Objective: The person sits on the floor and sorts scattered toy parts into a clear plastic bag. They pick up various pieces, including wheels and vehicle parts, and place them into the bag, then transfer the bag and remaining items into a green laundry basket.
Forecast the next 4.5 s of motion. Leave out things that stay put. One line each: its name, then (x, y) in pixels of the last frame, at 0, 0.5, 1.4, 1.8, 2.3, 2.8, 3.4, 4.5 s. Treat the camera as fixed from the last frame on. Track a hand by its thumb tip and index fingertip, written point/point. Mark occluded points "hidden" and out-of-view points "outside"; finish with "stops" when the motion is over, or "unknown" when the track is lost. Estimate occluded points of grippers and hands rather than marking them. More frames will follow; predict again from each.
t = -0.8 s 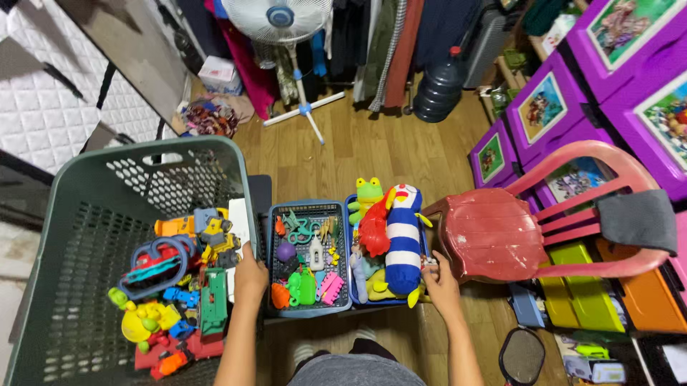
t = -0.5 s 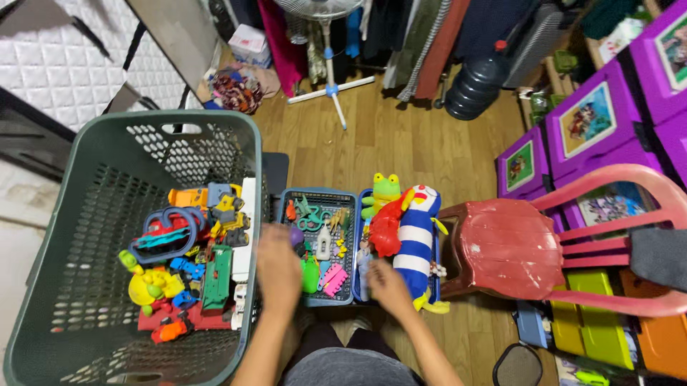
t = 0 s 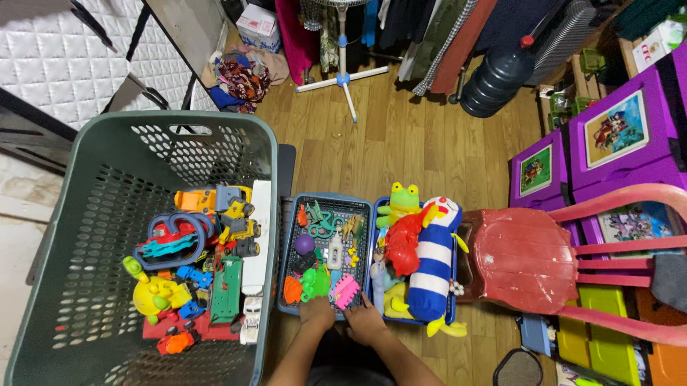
green laundry basket with toys: (148, 252) (148, 252) (148, 252) (151, 254) (149, 267) (134, 294) outside outside
blue basket with plush toys: (413, 261) (413, 261) (415, 264) (412, 263) (411, 262) (408, 268) (416, 289) (416, 289)
left hand: (329, 308)/(324, 298) (324, 260)/(314, 240) (293, 236)/(263, 211) (282, 249)/(266, 222) (280, 248)/(270, 221) (285, 251)/(271, 223) (257, 269)/(230, 235) (278, 255)/(252, 219)
right hand: (349, 331)/(347, 313) (349, 247)/(361, 225) (448, 270)/(454, 259) (443, 270)/(451, 255) (442, 272)/(451, 255) (442, 274)/(454, 260) (447, 283)/(467, 266) (382, 270)/(405, 243)

